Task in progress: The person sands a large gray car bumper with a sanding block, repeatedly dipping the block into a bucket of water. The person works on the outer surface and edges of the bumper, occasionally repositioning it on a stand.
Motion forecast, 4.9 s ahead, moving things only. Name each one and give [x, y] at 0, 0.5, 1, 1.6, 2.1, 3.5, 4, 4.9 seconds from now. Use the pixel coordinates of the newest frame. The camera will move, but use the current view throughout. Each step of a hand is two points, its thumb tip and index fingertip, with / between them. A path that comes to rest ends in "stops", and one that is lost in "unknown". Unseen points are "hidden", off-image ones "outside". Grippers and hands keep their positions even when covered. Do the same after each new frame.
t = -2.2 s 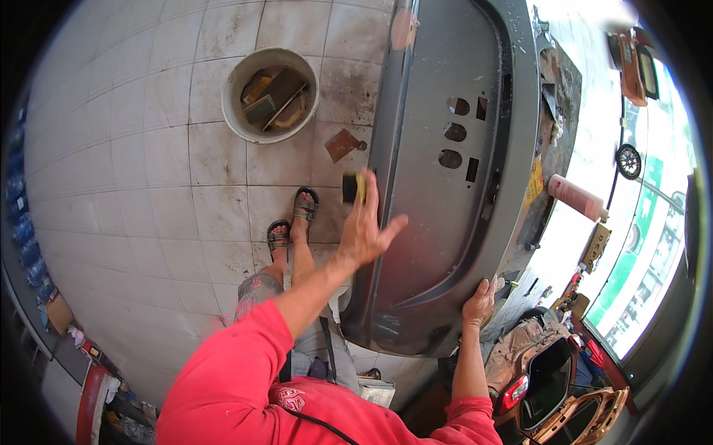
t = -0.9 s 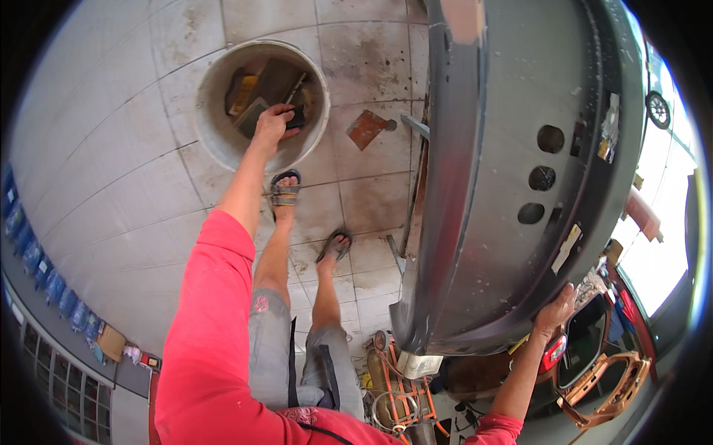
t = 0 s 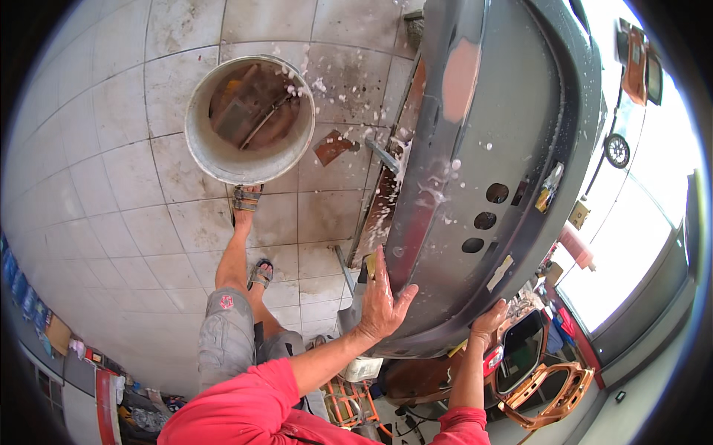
small sanding block wrapped in black and yellow sandpaper: [370, 267] [368, 271] [375, 240] [404, 152] [439, 63] outside outside [376, 200]
left hand: [418, 272]/[386, 234] [415, 291]/[381, 248] [423, 268]/[386, 213] [395, 191]/[428, 182] [419, 105]/[452, 109] outside [411, 8]/[458, 12] [359, 205]/[414, 188]
right hand: [505, 302]/[496, 294] [500, 297]/[502, 290] [494, 289]/[505, 283] [489, 291]/[502, 283] [486, 292]/[502, 283] [487, 283]/[504, 277] [491, 280]/[503, 274] [498, 291]/[491, 280]

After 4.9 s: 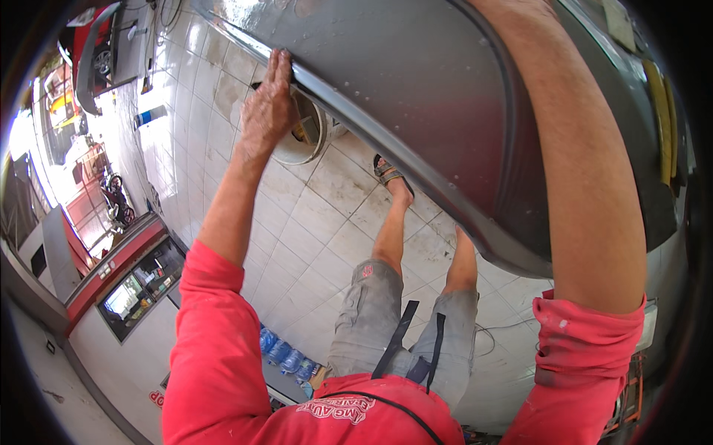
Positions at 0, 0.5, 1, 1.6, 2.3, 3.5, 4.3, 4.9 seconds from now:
small sanding block wrapped in black and yellow sandpaper: [258, 86] [325, 120] [413, 175] [334, 131] [238, 46] [191, 21] [248, 43] [226, 35]
left hand: [278, 94]/[282, 50] [406, 213]/[432, 171] [435, 208]/[452, 195] [363, 164]/[367, 116] [258, 59]/[254, 28] [215, 31]/[209, 8] [267, 65]/[264, 31] [250, 45]/[241, 18]

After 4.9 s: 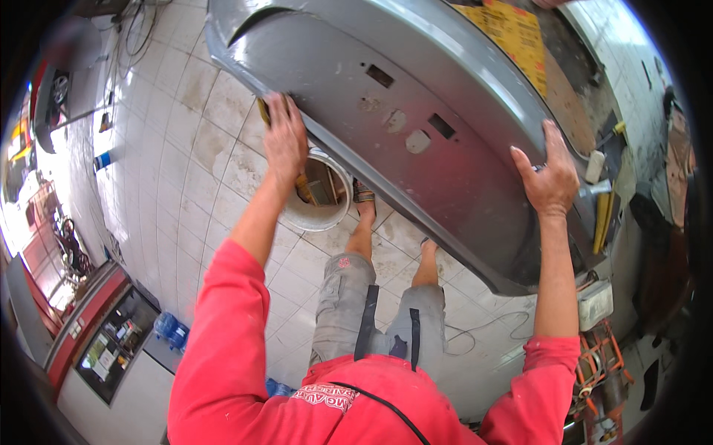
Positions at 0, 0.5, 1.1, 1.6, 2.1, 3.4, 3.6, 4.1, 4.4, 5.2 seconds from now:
small sanding block wrapped in black and yellow sandpaper: [266, 110] [479, 256] [524, 123] [518, 119] [524, 129] [519, 140] [520, 133] [522, 136] stops
large black sanding block with yellow sandpaper: [605, 220] [605, 220] [605, 220] [602, 203] [613, 192] [557, 71] stops
sandpaper sheet, black with tan back: hidden [611, 141] [611, 141] [611, 141] [611, 141] [589, 128] [607, 142] [622, 173] [596, 196] [633, 118]
left hand: [293, 126]/[286, 94] [480, 279]/[491, 268] [543, 148]/[540, 121] [535, 150]/[533, 126] [544, 165]/[544, 141] [529, 168]/[534, 140] [534, 165]/[538, 137] stops
right hand: [513, 147]/[548, 120] [531, 175]/[545, 148] [537, 298]/[547, 290] [574, 209]/[605, 207] [603, 201]/[615, 192] [592, 137]/[591, 137] [619, 147]/[617, 139] [627, 181]/[631, 184] [602, 211]/[604, 216] [643, 138]/[645, 138]

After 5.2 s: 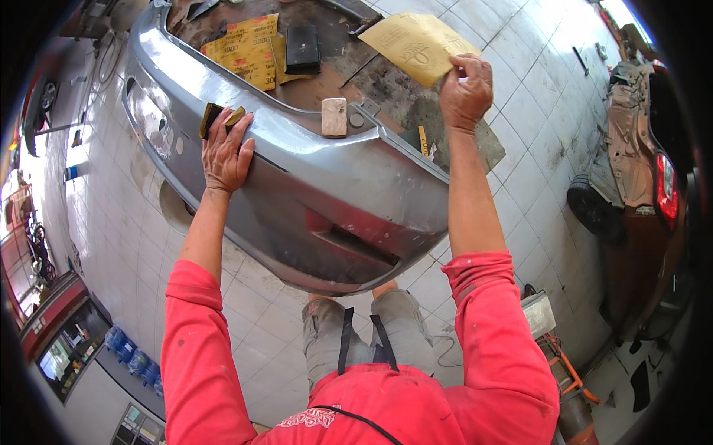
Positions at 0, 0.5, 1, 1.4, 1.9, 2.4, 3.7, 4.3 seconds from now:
small sanding block wrapped in black and yellow sandpaper: [218, 119] [219, 121] [220, 120] [219, 119] [214, 178] [270, 258] [278, 328] [203, 224]
sandpaper sheet, black with tan back: [417, 47] [381, 61] stops
small beige block: [334, 117] [332, 119] [374, 80] [388, 73] stops
left hand: [250, 141]/[249, 115] [250, 141]/[249, 116] [254, 140]/[251, 116] [253, 137]/[246, 110] [251, 173]/[228, 159] [310, 245]/[277, 244] [294, 313]/[277, 313] [223, 217]/[208, 214]
right hand: [450, 64]/[449, 60] [328, 116]/[341, 96] [377, 71]/[380, 77] [383, 206]/[407, 163] [399, 225]/[409, 184] [344, 232]/[346, 167] [318, 197]/[314, 153] [327, 185]/[350, 134]

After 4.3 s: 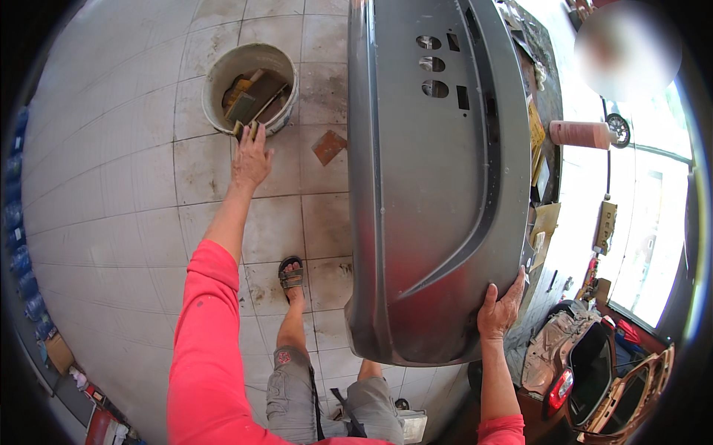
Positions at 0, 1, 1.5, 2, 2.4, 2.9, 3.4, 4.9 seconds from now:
small sanding block wrapped in black and yellow sandpaper: [244, 130] [258, 220] [292, 315] [286, 302] [283, 303] [278, 304] [421, 344] [440, 331]
white plastic bucket: [251, 90] [253, 189] [274, 298] stops
left hand: [272, 152]/[261, 129] [279, 222]/[268, 226] [314, 311]/[302, 312] [283, 300]/[280, 292] [268, 274]/[264, 271] [279, 304]/[281, 292] [425, 349]/[440, 331] [446, 333]/[462, 307]
right hand: [491, 285]/[525, 270] [502, 275]/[533, 259] [469, 336]/[501, 326] [474, 336]/[502, 329] [475, 333]/[503, 328] [472, 326]/[515, 305] [469, 330]/[511, 310] [471, 332]/[510, 312]

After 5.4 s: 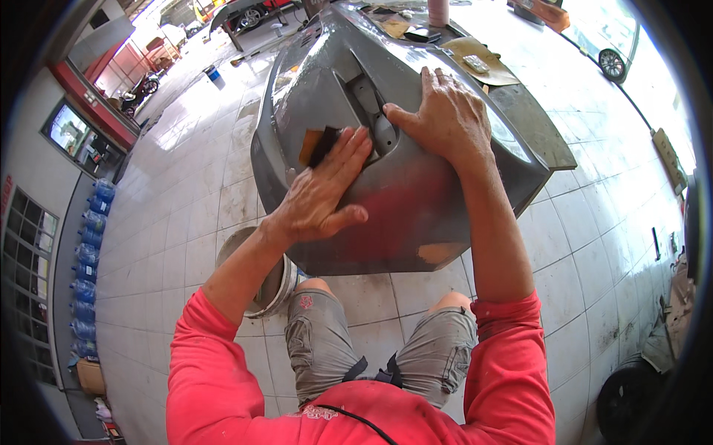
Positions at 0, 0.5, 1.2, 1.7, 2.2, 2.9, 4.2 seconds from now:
small sanding block wrapped in black and yellow sandpaper: [322, 147] [265, 171] [235, 156] [244, 194] [263, 239] [271, 215] [242, 197]
left hand: [359, 176]/[351, 120] [329, 170]/[287, 140] [268, 160]/[266, 141] [274, 196]/[265, 168] [293, 223]/[264, 202] [278, 213]/[280, 194] [283, 211]/[259, 181]
right hand: [389, 108]/[431, 68] [390, 107]/[432, 65] [388, 110]/[430, 67] [406, 109]/[438, 63] [425, 93]/[447, 59] [458, 80]/[468, 57] [420, 100]/[448, 61]

